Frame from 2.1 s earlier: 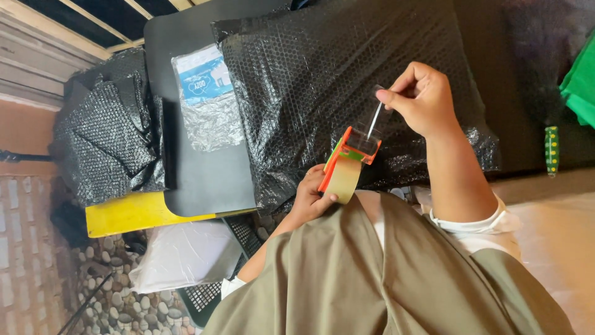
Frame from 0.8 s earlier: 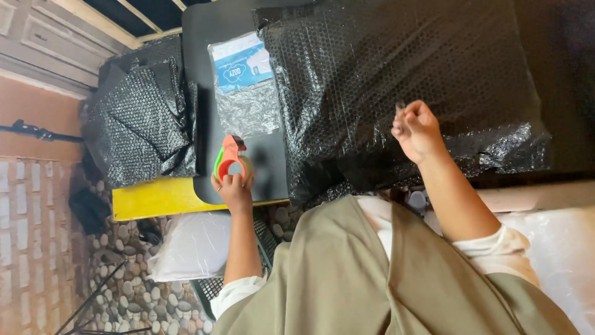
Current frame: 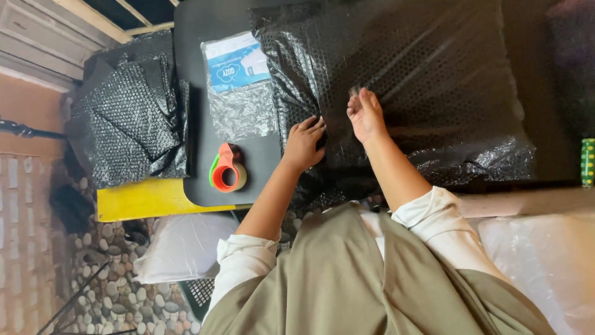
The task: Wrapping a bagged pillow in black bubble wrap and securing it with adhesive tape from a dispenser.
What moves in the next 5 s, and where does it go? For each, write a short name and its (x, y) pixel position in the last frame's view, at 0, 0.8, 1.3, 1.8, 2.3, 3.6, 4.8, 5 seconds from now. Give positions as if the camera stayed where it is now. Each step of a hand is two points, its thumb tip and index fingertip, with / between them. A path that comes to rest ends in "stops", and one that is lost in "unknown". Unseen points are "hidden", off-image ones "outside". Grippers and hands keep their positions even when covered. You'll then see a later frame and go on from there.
orange tape dispenser with clear tape roll: (228, 170) (228, 170) (228, 170) (228, 170) (228, 170) (228, 170) (345, 162) (356, 167)
pillow wrapped in black bubble wrap: (389, 93) (387, 93) (391, 92) (390, 92) (396, 88) (391, 72) (392, 87) (392, 87)
strip of clear tape: (354, 94) (328, 94) (319, 101) (322, 96) hidden (324, 71) stops
left hand: (325, 146)/(326, 126) (322, 117)/(320, 124) (321, 121)/(312, 119) (326, 121)/(316, 101) (326, 124)/(318, 106) (306, 159)/(284, 146) (350, 184)/(320, 143) (361, 194)/(328, 160)
right hand: (365, 89)/(362, 97) (328, 92)/(339, 94) (321, 100)/(334, 100) (324, 102)/(345, 92) (322, 120)/(330, 95) (504, 103)/(537, 90) (370, 150)/(377, 114) (373, 154)/(379, 126)

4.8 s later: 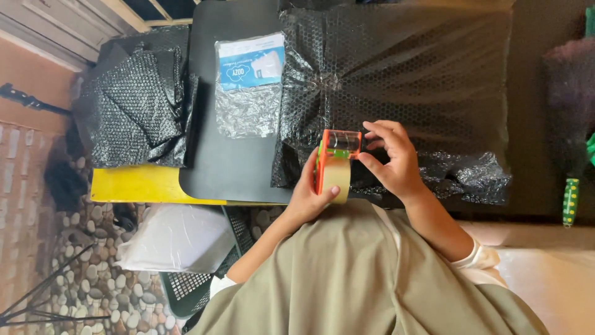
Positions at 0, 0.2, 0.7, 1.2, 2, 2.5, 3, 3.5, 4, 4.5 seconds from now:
orange tape dispenser with clear tape roll: (336, 166) (346, 173) (351, 173) (349, 175) (343, 182) (346, 193) (330, 205) (202, 266) (195, 299) (199, 258)
strip of clear tape: hidden hidden hidden hidden hidden (387, 166) (290, 185) (222, 198) (202, 203) (191, 206)
left hand: (337, 186)/(314, 144) (347, 198)/(321, 163) (353, 199)/(328, 177) (359, 193)/(342, 185) (335, 206)/(324, 204) (331, 211)/(321, 209) (313, 237)/(305, 227) (208, 291)/(211, 279) (194, 322)/(196, 308) (199, 280)/(204, 283)
right hand: (359, 155)/(369, 122) (361, 159)/(370, 134) (370, 160)/(376, 140) (373, 157)/(377, 160) (366, 177)/(377, 178) (399, 154)/(410, 156) (360, 192)/(364, 186) (222, 191)/(226, 186) (199, 196)/(203, 191) (185, 217)/(177, 207)

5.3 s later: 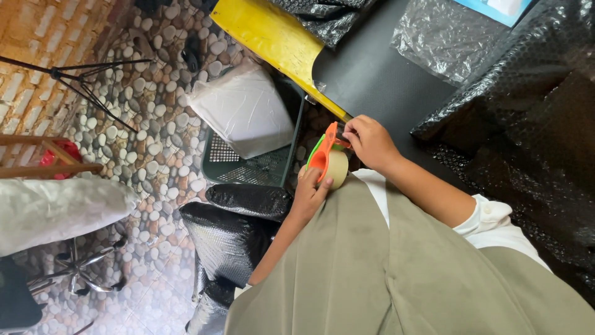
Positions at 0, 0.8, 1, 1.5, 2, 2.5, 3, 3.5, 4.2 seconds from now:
orange tape dispenser with clear tape roll: (328, 158) (330, 157) (332, 160) (332, 161) (328, 172) (303, 172) (301, 169) (326, 156) (385, 171)
strip of clear tape: hidden hidden hidden (366, 123) (344, 118) (328, 115) stops
left hand: (332, 179)/(325, 182) (336, 177)/(317, 182) (332, 176)/(316, 177) (329, 180)/(316, 182) (321, 194)/(314, 193) (296, 200)/(297, 194) (294, 192)/(294, 196) (329, 175)/(320, 182) (384, 185)/(364, 194)
right hand: (347, 135)/(349, 134) (354, 147)/(358, 144) (362, 145)/(365, 141) (380, 108)/(387, 103) (344, 143)/(348, 143) (332, 107)/(338, 104) (332, 100)/(351, 77) (341, 134)/(343, 122) (427, 169)/(431, 169)

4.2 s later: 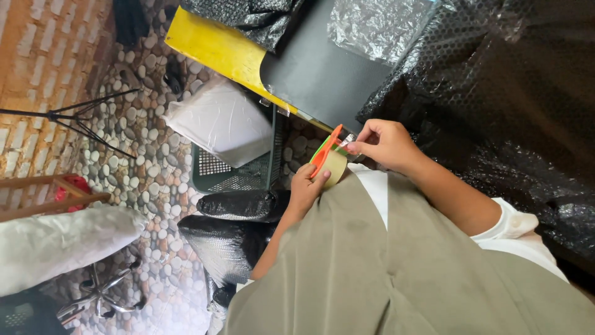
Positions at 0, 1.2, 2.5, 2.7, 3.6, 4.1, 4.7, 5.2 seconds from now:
orange tape dispenser with clear tape roll: (330, 158) (340, 159) (274, 171) (242, 173) (328, 144) (346, 148) (342, 159) (324, 171)
strip of clear tape: (348, 142) (378, 137) (300, 127) (293, 127) (302, 120) stops
strip of clear tape: hidden hidden hidden hidden hidden hidden (379, 120) (336, 131)
left hand: (329, 172)/(315, 183) (333, 187)/(334, 182) (277, 205)/(278, 194) (249, 203)/(252, 189) (330, 172)/(326, 167) (348, 169)/(333, 176) (339, 187)/(323, 186) (321, 198)/(311, 196)
right hand: (355, 150)/(358, 149) (391, 112)/(406, 115) (300, 120)/(305, 115) (297, 116)/(301, 111) (342, 123)/(346, 121) (370, 144)/(377, 136) (392, 109)/(398, 105) (335, 137)/(341, 138)

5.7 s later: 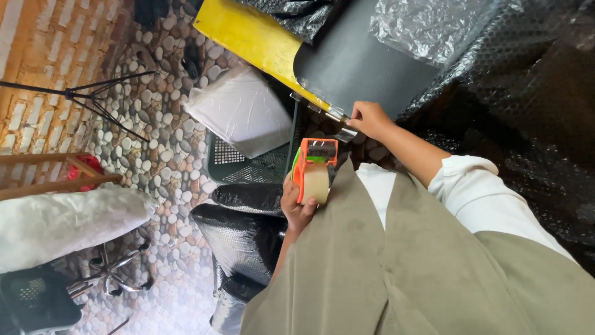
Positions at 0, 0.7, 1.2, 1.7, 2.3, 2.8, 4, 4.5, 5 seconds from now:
orange tape dispenser with clear tape roll: (314, 171) (339, 142) (391, 151) (405, 163) (391, 181) (362, 191) (332, 144) (360, 152) (392, 167)
strip of clear tape: hidden hidden hidden hidden (439, 150) (389, 165) hidden hidden hidden
left hand: (314, 204)/(311, 196) (332, 169)/(327, 172) (381, 172)/(363, 175) (396, 184)/(372, 182) (374, 198)/(354, 198) (347, 221)/(345, 211) (324, 166)/(319, 167) (353, 172)/(336, 175) (383, 183)/(360, 184)
right hand: (348, 125)/(354, 120) (362, 124)/(368, 98) (416, 139)/(424, 138) (424, 164)/(435, 160) (455, 140)/(465, 135) (384, 160)/(388, 156) (353, 133)/(358, 127) (388, 147)/(391, 144) (415, 167)/(421, 162)

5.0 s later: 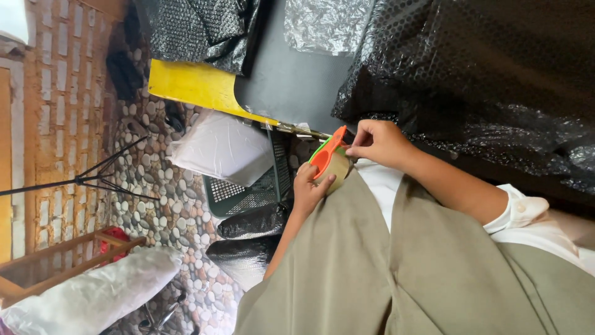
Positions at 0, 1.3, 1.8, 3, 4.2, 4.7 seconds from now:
orange tape dispenser with clear tape roll: (331, 158) (317, 161) (294, 168) (289, 79) stops
pillow wrapped in black bubble wrap: (479, 70) (479, 70) (479, 70) (479, 70) (483, 50) (503, 41)
strip of clear tape: hidden (344, 118) hidden (452, 134) hidden hidden
left hand: (334, 175)/(316, 182) (320, 193)/(306, 187) (294, 199)/(286, 190) (363, 119)/(366, 102) (444, 120)/(460, 103) (472, 114)/(478, 112)
right hand: (350, 152)/(355, 146) (344, 100)/(353, 94) (321, 139)/(326, 140) (458, 133)/(453, 127) (498, 137)/(498, 136) (518, 117)/(524, 111)

